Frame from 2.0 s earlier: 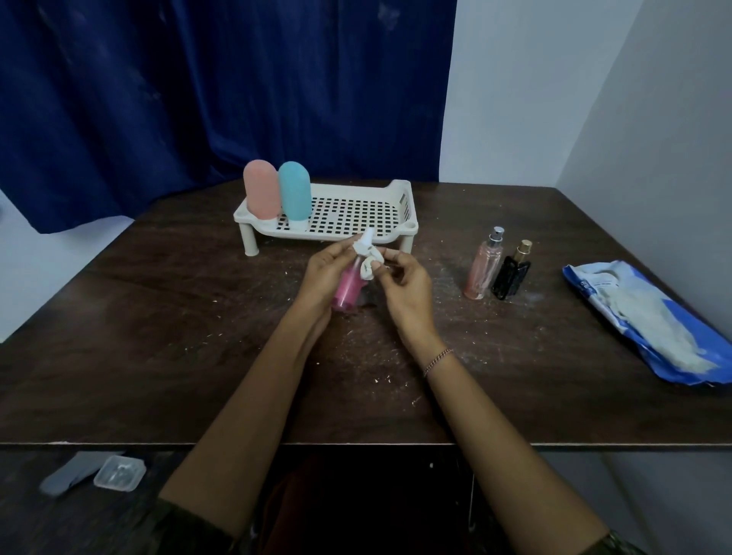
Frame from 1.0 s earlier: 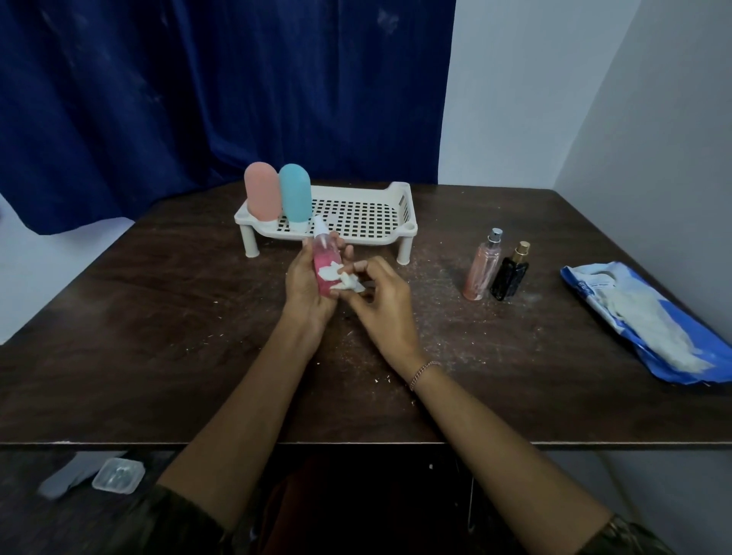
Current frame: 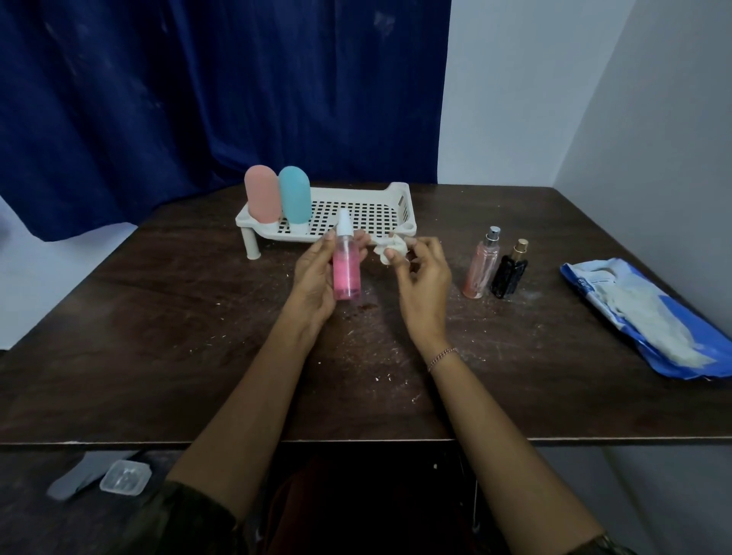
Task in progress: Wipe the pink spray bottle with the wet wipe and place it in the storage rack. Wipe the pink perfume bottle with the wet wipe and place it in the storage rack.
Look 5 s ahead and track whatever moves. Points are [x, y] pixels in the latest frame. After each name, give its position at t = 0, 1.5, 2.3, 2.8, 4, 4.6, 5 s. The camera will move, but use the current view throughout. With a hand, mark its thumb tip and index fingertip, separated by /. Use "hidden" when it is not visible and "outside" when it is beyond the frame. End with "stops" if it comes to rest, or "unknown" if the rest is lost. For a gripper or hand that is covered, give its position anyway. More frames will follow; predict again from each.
pink spray bottle with white nozzle: [345, 259] [344, 193] [328, 202] stops
crumpled white wet wipe: [391, 247] [372, 296] [372, 296] [372, 296] [372, 296] [372, 296] [368, 301]
pink perfume bottle with silver top: [480, 264] [480, 264] [480, 264] [480, 264] [480, 268] [377, 239] [349, 255]
left hand: [339, 235]/[346, 229] [338, 217]/[331, 203] [329, 220]/[320, 208] [327, 224]/[319, 208] [470, 249]/[472, 232] [378, 226]/[370, 211] [349, 232]/[339, 226]
right hand: [388, 252]/[397, 236] [343, 215]/[351, 193] [335, 218]/[340, 201] [349, 218]/[359, 189] [485, 246]/[483, 224] [394, 233]/[394, 207] [366, 303]/[366, 288]

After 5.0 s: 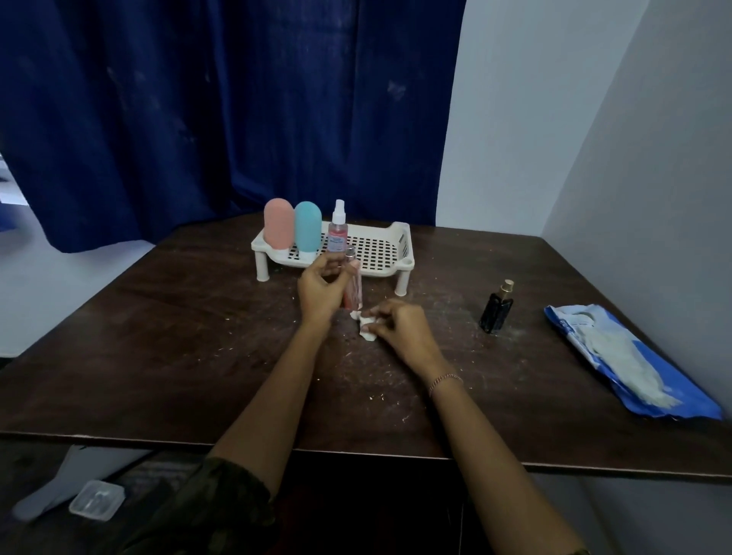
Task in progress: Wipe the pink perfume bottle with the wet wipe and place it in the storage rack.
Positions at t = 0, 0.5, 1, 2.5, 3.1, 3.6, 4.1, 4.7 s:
crumpled white wet wipe: [366, 326] [369, 268] [351, 280] [359, 287] [362, 280] [357, 295] [357, 303] [361, 293]
pink perfume bottle with silver top: [352, 283] [348, 292] stops
right hand: [364, 328]/[365, 314] [370, 269]/[372, 250] [360, 284]/[357, 269] [365, 292]/[365, 280] [365, 284]/[367, 274] [359, 299]/[361, 289] [351, 306]/[358, 297] [363, 295]/[367, 282]

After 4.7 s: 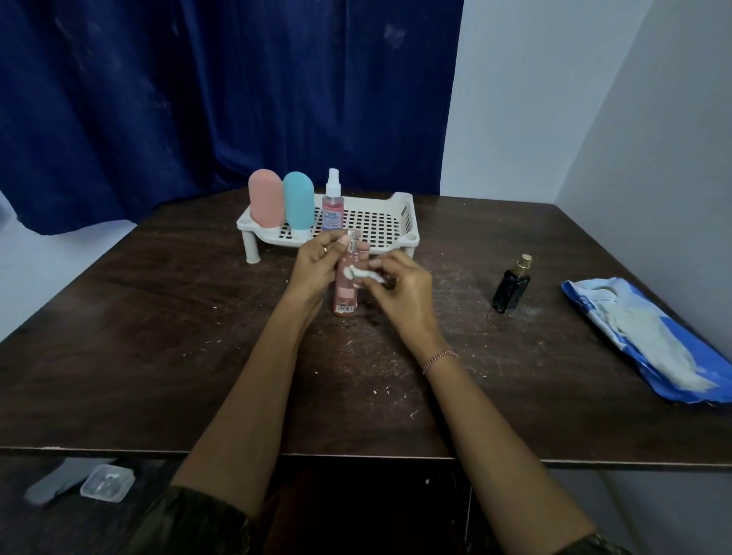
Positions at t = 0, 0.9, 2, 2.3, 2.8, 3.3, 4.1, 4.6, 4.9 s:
crumpled white wet wipe: [361, 275] [364, 259] [343, 309] [353, 276] [346, 303] [362, 262] [351, 273] [362, 262] [355, 268]
left hand: [348, 241]/[356, 236] [360, 245]/[371, 240] [343, 234]/[357, 230] [357, 242]/[371, 237] [337, 234]/[355, 233] [358, 243]/[373, 237] [350, 241]/[361, 233] stops
right hand: [363, 277]/[368, 262] [375, 259]/[376, 247] [338, 312]/[337, 301] [361, 277]/[363, 263] [348, 309]/[347, 296] [374, 267]/[370, 254] [361, 280]/[359, 262] [368, 268]/[370, 254] [363, 271]/[364, 257]

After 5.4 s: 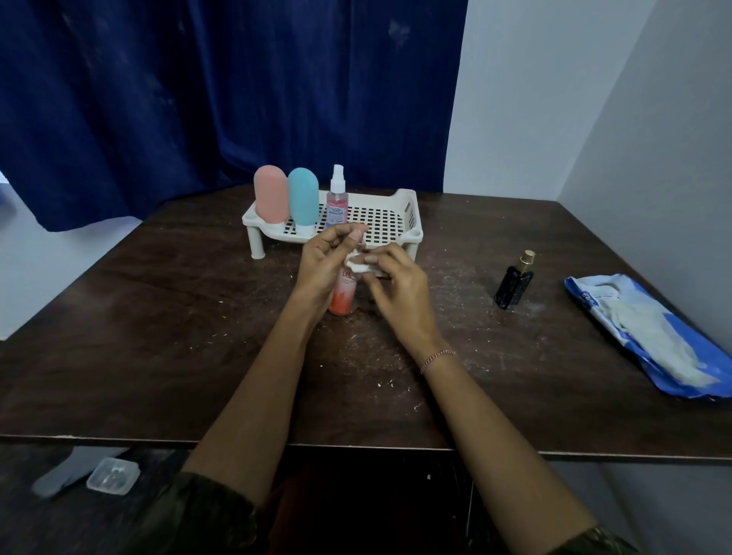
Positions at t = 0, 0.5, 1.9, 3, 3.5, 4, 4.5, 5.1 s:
crumpled white wet wipe: [359, 264] [341, 302] [364, 262] [360, 264] [344, 286] [342, 310] [361, 263] [351, 278]
left hand: [361, 236]/[363, 227] [341, 228]/[348, 222] [357, 238]/[362, 236] [357, 231]/[367, 233] [346, 228]/[361, 228] [340, 229]/[348, 230] [359, 234]/[361, 242] [346, 226]/[357, 239]
right hand: [366, 271]/[364, 256] [346, 305]/[341, 295] [366, 267]/[367, 251] [361, 270]/[364, 258] [347, 290]/[345, 276] [339, 315]/[337, 300] [362, 270]/[364, 254] [349, 283]/[351, 267]

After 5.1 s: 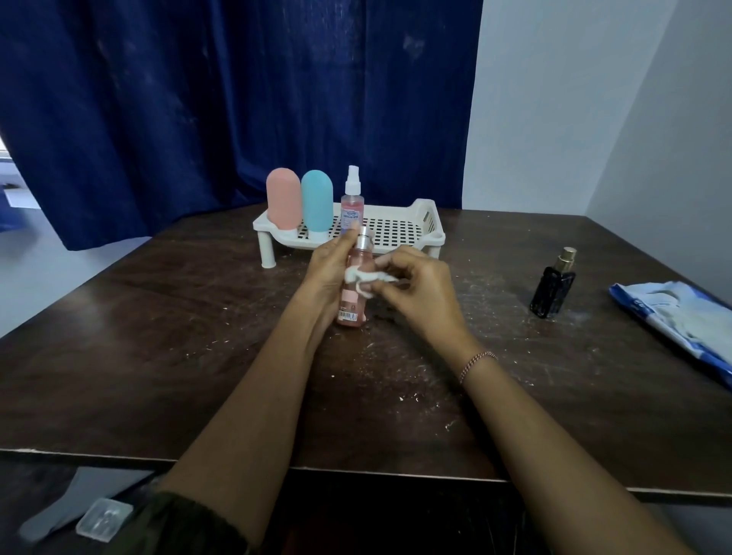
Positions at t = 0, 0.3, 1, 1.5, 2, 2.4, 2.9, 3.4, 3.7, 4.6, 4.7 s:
crumpled white wet wipe: [366, 278] [382, 260] [348, 272] [364, 259] [359, 262] [418, 211] [391, 245] [417, 247] [401, 241] [393, 279] [390, 293]
pink perfume bottle with silver top: [356, 283] [362, 285] [317, 261] [339, 251] [336, 242] [392, 259] [382, 262] [401, 267] [382, 237] [358, 219] [357, 218]
left hand: [361, 224]/[373, 239] [369, 219]/[377, 237] [287, 224]/[311, 233] [321, 223]/[340, 224] [310, 211]/[335, 218] [387, 231]/[402, 238] [381, 239]/[382, 255] [404, 247]/[401, 256] [373, 217]/[389, 225] [361, 210]/[356, 199] [362, 212]/[352, 197]
right hand: [364, 284]/[366, 265] [378, 265]/[381, 251] [347, 290]/[349, 266] [362, 270]/[369, 251] [364, 265]/[370, 250] [423, 232]/[425, 213] [400, 259]/[394, 236] [433, 238]/[410, 241] [407, 241]/[396, 229] [381, 287]/[392, 270] [377, 290]/[388, 279]

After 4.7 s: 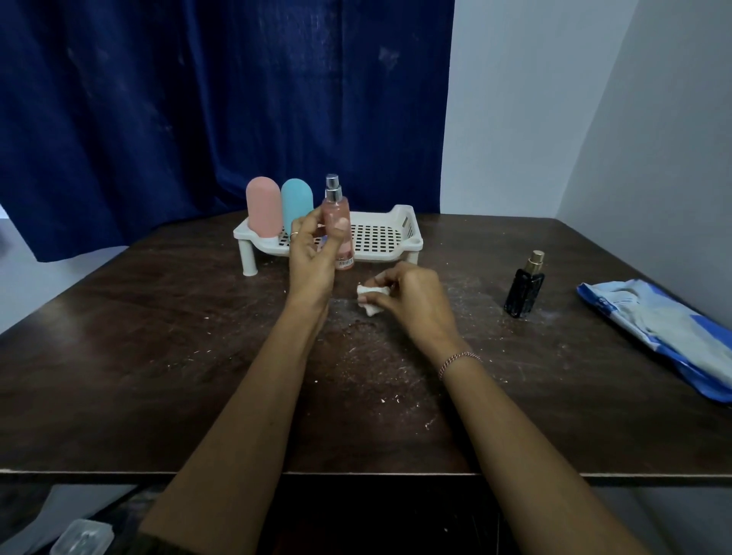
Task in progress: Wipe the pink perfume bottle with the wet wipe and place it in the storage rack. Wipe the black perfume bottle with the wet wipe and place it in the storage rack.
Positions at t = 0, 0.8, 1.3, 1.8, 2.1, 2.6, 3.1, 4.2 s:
pink perfume bottle with silver top: [337, 225] [385, 236] [388, 174] [368, 201] [365, 210] [359, 212] [357, 214] [384, 217]
left hand: [342, 220]/[332, 206] [385, 250]/[366, 224] [374, 209]/[375, 188] [360, 228]/[364, 212] [358, 229]/[361, 217] [352, 233]/[349, 217] [350, 233]/[346, 222] [500, 250]/[495, 220]
right hand: [358, 295]/[369, 285] [382, 255]/[392, 238] [376, 197]/[400, 172] [366, 211]/[377, 196] [364, 220]/[378, 203] [368, 226]/[377, 189] [376, 230]/[378, 192] [583, 235]/[561, 212]

